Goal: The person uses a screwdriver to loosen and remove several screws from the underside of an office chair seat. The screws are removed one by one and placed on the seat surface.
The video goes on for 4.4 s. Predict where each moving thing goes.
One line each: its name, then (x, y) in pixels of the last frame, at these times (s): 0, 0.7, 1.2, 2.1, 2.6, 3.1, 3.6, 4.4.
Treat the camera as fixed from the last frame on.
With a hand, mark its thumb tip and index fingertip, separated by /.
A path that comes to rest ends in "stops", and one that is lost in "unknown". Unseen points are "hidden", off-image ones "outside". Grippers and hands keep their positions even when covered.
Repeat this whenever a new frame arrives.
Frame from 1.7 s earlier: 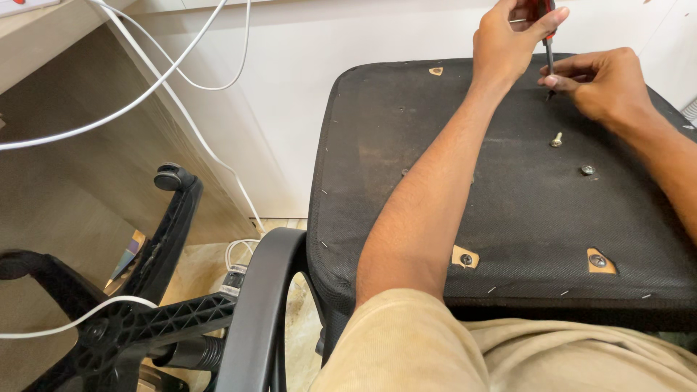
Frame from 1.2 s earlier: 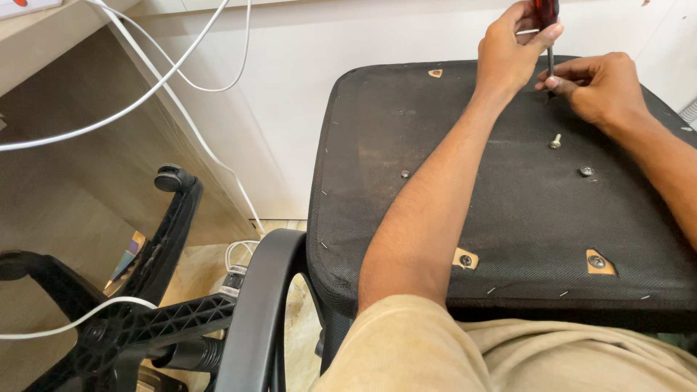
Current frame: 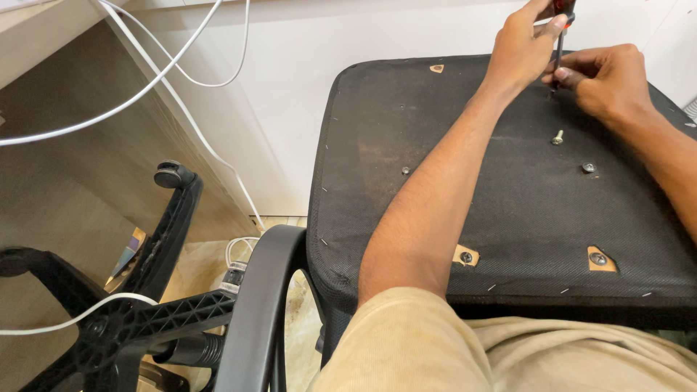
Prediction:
red and black screwdriver: (561, 33) (549, 34) (560, 31) (448, 58) (450, 63) (484, 64) (561, 64) (613, 80)
short dark screw: (552, 94) (552, 94) (552, 94) (520, 92) (479, 117) stops
left hand: (564, 17)/outside (577, 21)/(554, 21) (560, 18)/outside (441, 52)/(453, 42) (441, 53)/(458, 45) (475, 50)/(497, 47) (553, 38)/(573, 46) (600, 57)/(625, 49)
right hand: (556, 68)/(550, 68) (550, 81)/(555, 74) (556, 78)/(558, 71) (525, 84)/(525, 77) (484, 110)/(481, 105) (558, 121)/(572, 129) (568, 100)/(558, 104) (595, 136)/(595, 132)

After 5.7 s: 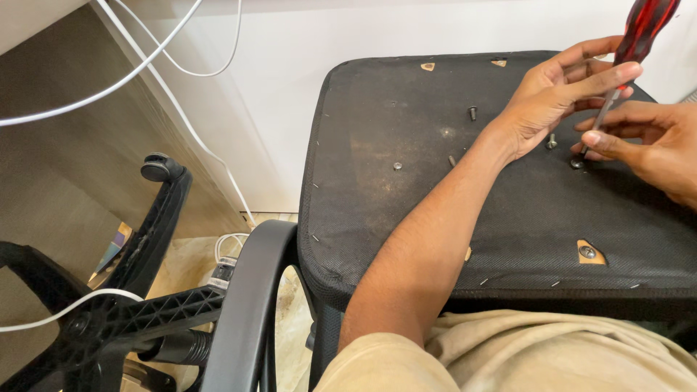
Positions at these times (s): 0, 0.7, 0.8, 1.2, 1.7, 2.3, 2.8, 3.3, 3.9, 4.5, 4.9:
red and black screwdriver: (620, 78) (628, 82) (631, 82) (628, 84) (618, 82) (615, 83) (598, 80) (600, 81) (632, 82) (617, 86) (618, 84)
left hand: (618, 83)/(622, 52) (619, 75)/(643, 52) (624, 88)/(636, 53) (618, 76)/(637, 59) (627, 86)/(624, 78) (606, 61)/(643, 58) (611, 81)/(596, 62) (601, 38)/(634, 27) (659, 75)/(661, 34) (638, 41)/(637, 27) (627, 14)/(647, 25)
right hand: (585, 135)/(584, 124) (596, 135)/(592, 128) (597, 134)/(590, 128) (589, 135)/(590, 127) (595, 135)/(581, 125) (589, 137)/(584, 129) (586, 129)/(591, 118) (592, 128)/(587, 119) (594, 126)/(593, 127) (595, 123)/(592, 112) (596, 114)/(595, 113)

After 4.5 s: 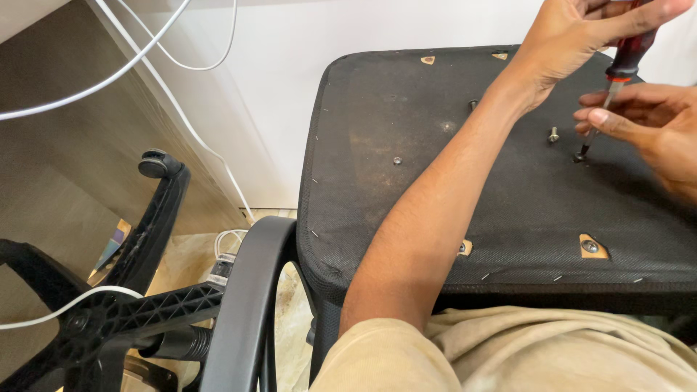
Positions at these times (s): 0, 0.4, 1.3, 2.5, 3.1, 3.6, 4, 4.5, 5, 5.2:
red and black screwdriver: (619, 76) (620, 75) (631, 73) (636, 77) (644, 80) (642, 81) (637, 83) (641, 77) stops
left hand: (641, 30)/(640, 15) (630, 2)/(650, 13) outside (679, 28)/(659, 28) (688, 45)/outside (620, 129)/(620, 109) (618, 141)/(610, 127) (624, 118)/(623, 107) (626, 129)/(612, 113) (624, 123)/(616, 110)
right hand: (596, 115)/(593, 103) (598, 105)/(596, 104) (605, 104)/(599, 109) (606, 106)/(606, 110) (607, 92)/(622, 82) (653, 81)/(642, 62) (641, 70)/(633, 65) (671, 65)/(649, 45) (662, 68)/(643, 42) (670, 60)/(635, 48)

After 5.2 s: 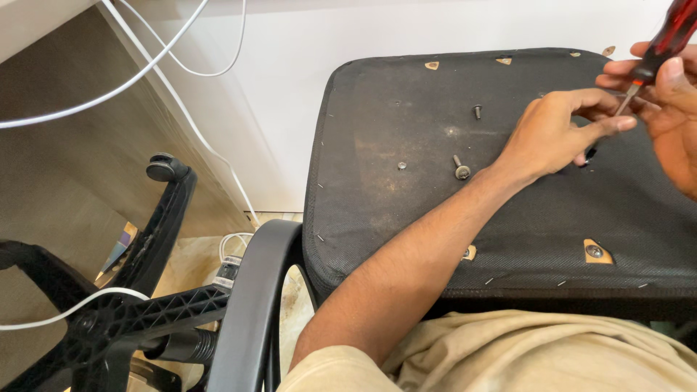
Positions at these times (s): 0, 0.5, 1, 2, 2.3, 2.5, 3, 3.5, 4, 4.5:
left hand: (626, 128)/(619, 115) (634, 135)/(616, 126) (637, 141)/(603, 130) (620, 134)/(606, 129) (619, 137)/(620, 121) (620, 134)/(616, 116) (621, 135)/(615, 123) (619, 132)/(608, 117) (616, 131)/(625, 120) (621, 136)/(606, 130)
right hand: (672, 65)/(637, 54) (679, 58)/(637, 62) (655, 67)/(633, 60) (643, 71)/(629, 65) (673, 69)/(634, 63) (681, 66)/(634, 60) (672, 66)/(653, 41) (654, 69)/(633, 57) (665, 68)/(629, 49) (658, 66)/(640, 59)

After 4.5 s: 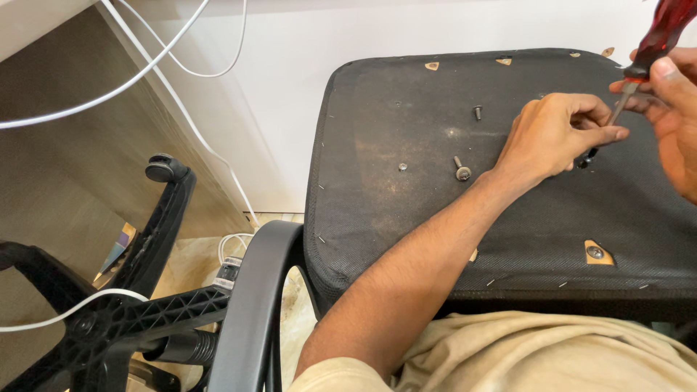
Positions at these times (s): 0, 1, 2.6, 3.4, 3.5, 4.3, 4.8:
red and black screwdriver: (635, 78) (650, 85) hidden (615, 126) stops
left hand: (624, 137)/(609, 132) (631, 140)/(619, 132) (624, 183)/(593, 149) (608, 171)/(602, 149) (604, 173)/(601, 141) (595, 175)/(593, 157) (602, 175)/(597, 156)

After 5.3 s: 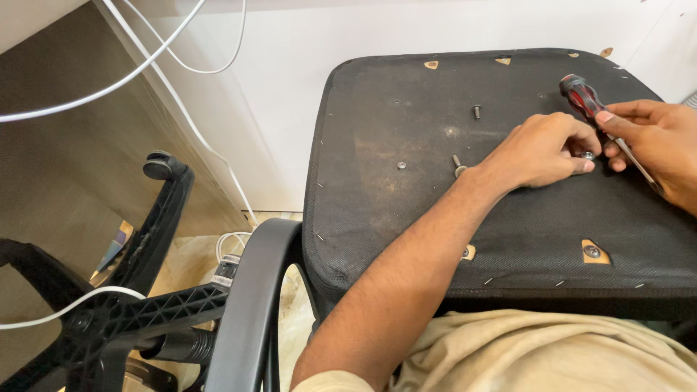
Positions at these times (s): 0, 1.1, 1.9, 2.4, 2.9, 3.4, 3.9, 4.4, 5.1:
red and black screwdriver: (607, 124) (607, 124) (606, 123) (622, 98) (621, 119) (611, 126) stops
short dark screw: (588, 156) (589, 157) (588, 147) hidden hidden hidden hidden hidden (458, 132)
long bolt with washer: (457, 166) (457, 166) (457, 166) (457, 166) (457, 166) (457, 166) (470, 171) (488, 159) (488, 159)
left hand: (603, 170)/(595, 152) (602, 175)/(579, 159) (609, 159)/(574, 148) (518, 87)/(535, 77) (453, 93)/(461, 84) (453, 119)/(467, 106) (461, 174)/(471, 164) (498, 113)/(496, 107) (432, 78)/(430, 80)
right hand: (604, 116)/(601, 117) (607, 113)/(601, 116) (608, 113)/(603, 116) (649, 75)/(606, 85) (632, 77)/(585, 105) (611, 85)/(573, 114) (607, 87)/(572, 115) (617, 83)/(579, 111) (613, 84)/(574, 114)

